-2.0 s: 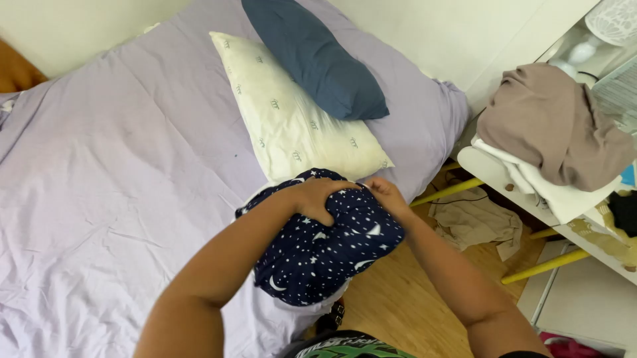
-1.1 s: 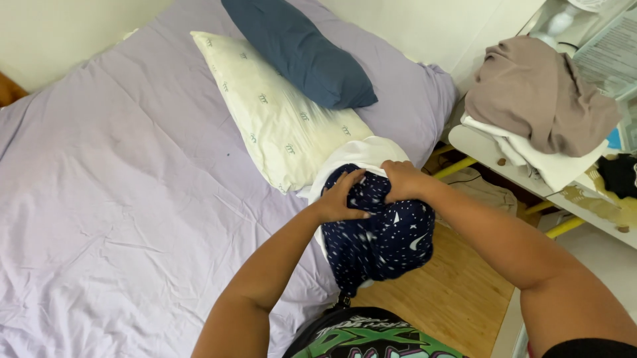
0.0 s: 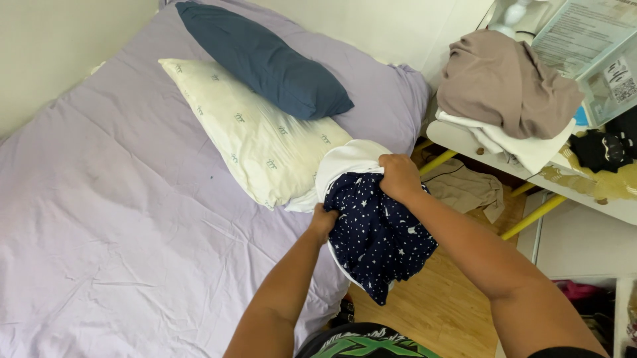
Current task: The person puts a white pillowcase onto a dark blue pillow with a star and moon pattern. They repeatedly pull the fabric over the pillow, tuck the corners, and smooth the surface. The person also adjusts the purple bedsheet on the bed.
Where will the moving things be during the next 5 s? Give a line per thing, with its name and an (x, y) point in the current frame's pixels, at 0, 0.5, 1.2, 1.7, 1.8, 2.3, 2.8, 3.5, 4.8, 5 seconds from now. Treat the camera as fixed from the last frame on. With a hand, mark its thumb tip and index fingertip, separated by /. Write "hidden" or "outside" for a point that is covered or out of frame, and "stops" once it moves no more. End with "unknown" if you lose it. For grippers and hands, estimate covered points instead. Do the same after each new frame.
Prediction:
navy star and moon pillow: (378, 231) (360, 252) (348, 254) (348, 256) (351, 260) (344, 257) (332, 190) (300, 231) (305, 147) (309, 184)
white pillowcase: (348, 159) (274, 249) (337, 170) (343, 189) (346, 193) (338, 190) (250, 231) (347, 183) (307, 236) (297, 257)
left hand: (338, 211)/(332, 204) (306, 184)/(307, 175) (290, 194)/(283, 186) (281, 201)/(282, 196) (281, 205)/(283, 199) (270, 243)/(268, 241) (222, 169)/(228, 165) (236, 199)/(236, 192) (209, 174)/(222, 167) (226, 188)/(236, 184)
right hand: (390, 176)/(384, 170) (403, 217)/(385, 197) (390, 169)/(400, 179) (392, 208)/(397, 203) (397, 214)/(401, 207) (415, 180)/(408, 181) (401, 133)/(397, 137) (375, 184)/(377, 181) (400, 163)/(391, 161) (378, 206)/(384, 187)

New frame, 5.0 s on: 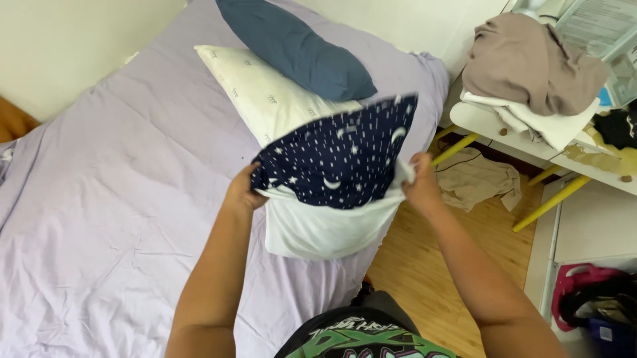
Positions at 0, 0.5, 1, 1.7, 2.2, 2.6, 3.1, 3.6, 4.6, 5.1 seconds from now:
navy star and moon pillow: (338, 159) (333, 170) (335, 172) (331, 160) (327, 155) (340, 165) (354, 193) outside (335, 197) (339, 179)
white pillowcase: (326, 229) (325, 240) (335, 242) (332, 223) (335, 226) (343, 235) (357, 254) (311, 106) (301, 134) (295, 128)
left hand: (259, 163)/(268, 159) (279, 200)/(279, 185) (318, 225)/(322, 207) (288, 200)/(285, 183) (271, 190)/(274, 169) (267, 183)/(268, 175) (267, 239)/(266, 223) (193, 35)/(172, 33) (290, 193)/(266, 174) (313, 165)/(307, 158)
right hand: (406, 180)/(412, 162) (387, 216)/(383, 216) (378, 208)/(381, 203) (405, 164)/(411, 177) (409, 205)/(417, 190) (418, 240)/(411, 219) (459, 231)/(441, 224) (432, 6)/(430, 2) (378, 195)/(377, 186) (337, 211)/(356, 165)

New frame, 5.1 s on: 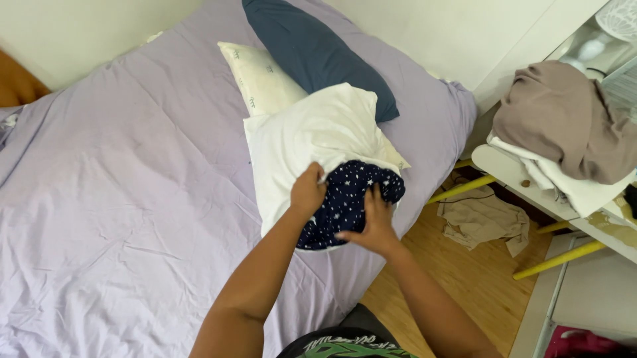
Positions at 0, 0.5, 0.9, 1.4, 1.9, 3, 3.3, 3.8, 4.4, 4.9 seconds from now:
navy star and moon pillow: (348, 199) (372, 187) (362, 202) (347, 217) (332, 222) (362, 191) (323, 195) (325, 200) (303, 193) (319, 203)
white pillowcase: (311, 139) (302, 168) (277, 228) (273, 249) (272, 256) (258, 194) (246, 191) (246, 193) (256, 223) (315, 266)
left hand: (323, 181)/(318, 172) (365, 215)/(350, 218) (356, 192)/(345, 201) (332, 241)/(331, 226) (313, 207)/(302, 206) (334, 189)/(342, 161) (273, 206)/(274, 185) (283, 227)/(276, 200) (257, 184)/(220, 178) (245, 182)/(250, 173)
right hand: (341, 232)/(368, 188) (348, 194)/(368, 176) (362, 173)/(357, 162) (352, 199)/(363, 200) (339, 231)/(341, 220) (326, 193)/(321, 186) (382, 190)/(377, 179) (351, 220)/(346, 215) (353, 226)/(350, 214) (376, 227)/(377, 196)

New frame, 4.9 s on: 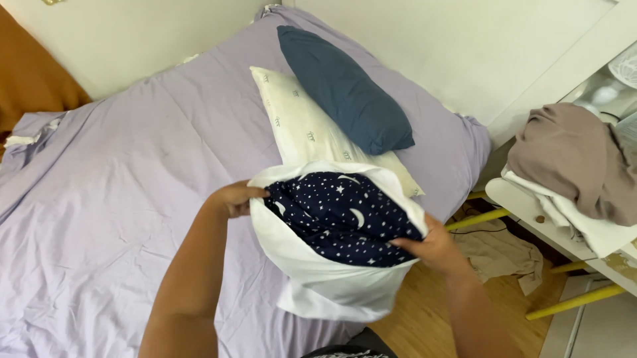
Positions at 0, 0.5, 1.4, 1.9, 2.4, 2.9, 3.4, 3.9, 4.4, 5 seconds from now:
navy star and moon pillow: (340, 217) (399, 174) (360, 205) (372, 173) (344, 146) (253, 139) (253, 127) (285, 148) (315, 164) (297, 133)
white pillowcase: (333, 278) (369, 249) (337, 257) (357, 247) (366, 217) (331, 161) (335, 158) (355, 149) (386, 182) (357, 188)
left hand: (271, 193)/(273, 185) (278, 196)/(287, 188) (262, 199)/(267, 201) (255, 182)/(258, 181) (271, 198)/(280, 198) (273, 211)/(280, 211) (283, 158)/(256, 145) (334, 162)/(334, 179) (351, 163)/(351, 182) (321, 153)/(291, 135)
right hand: (396, 244)/(397, 213) (484, 141)/(495, 136) (428, 204)/(430, 202) (433, 165)/(430, 150) (421, 85)/(437, 75) (330, 157)/(348, 152) (353, 178)/(363, 186) (343, 175)/(351, 185) (349, 216)/(356, 225) (371, 186)/(396, 175)

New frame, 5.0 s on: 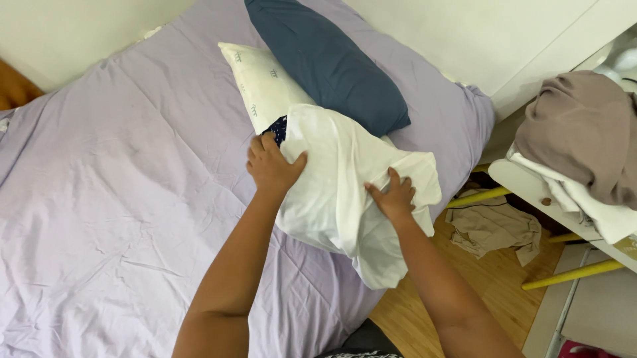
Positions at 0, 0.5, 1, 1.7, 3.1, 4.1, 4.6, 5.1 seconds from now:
navy star and moon pillow: (278, 129) (289, 135) (307, 169) (321, 218) (293, 35) (281, 146) (273, 180) (283, 179)
white pillowcase: (348, 189) (354, 199) (361, 221) (379, 252) (402, 117) (354, 181) (358, 190) (361, 194)
left hand: (305, 155)/(270, 135) (307, 143)/(311, 147) (329, 175)/(344, 181) (375, 251)/(376, 211) (314, 135)/(322, 95) (285, 155)/(286, 154) (330, 179)/(328, 181) (322, 171)/(320, 173)
right hand: (364, 183)/(391, 167) (376, 209)/(398, 201) (365, 179)/(365, 185) (363, 191)/(378, 214) (425, 117)/(449, 109) (390, 168)/(392, 167) (359, 183)/(390, 150) (389, 199)/(409, 163)

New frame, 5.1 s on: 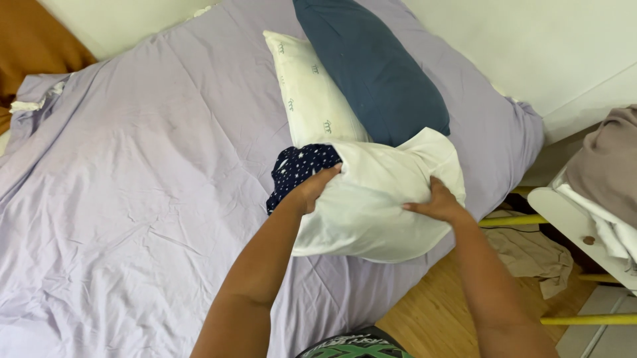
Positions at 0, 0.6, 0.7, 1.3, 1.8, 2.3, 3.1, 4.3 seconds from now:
navy star and moon pillow: (299, 171) (278, 166) (280, 156) (311, 119) (295, 172) (323, 193) (365, 164) (366, 156)
white pillowcase: (376, 199) (363, 212) (360, 215) (342, 248) (332, 274) (344, 302) (349, 262) (400, 260)
left hand: (339, 169)/(338, 170) (310, 168)/(314, 166) (291, 165)/(296, 160) (299, 135)/(308, 129) (377, 274)/(385, 257) (380, 291)/(396, 260) (298, 194)/(283, 196) (265, 187)/(261, 174)
right hand: (404, 208)/(432, 174) (403, 218)/(416, 199) (401, 220)/(420, 220) (441, 270)/(434, 237) (355, 289)/(365, 247) (406, 257)/(396, 244) (460, 219)/(460, 201) (506, 232)/(496, 236)

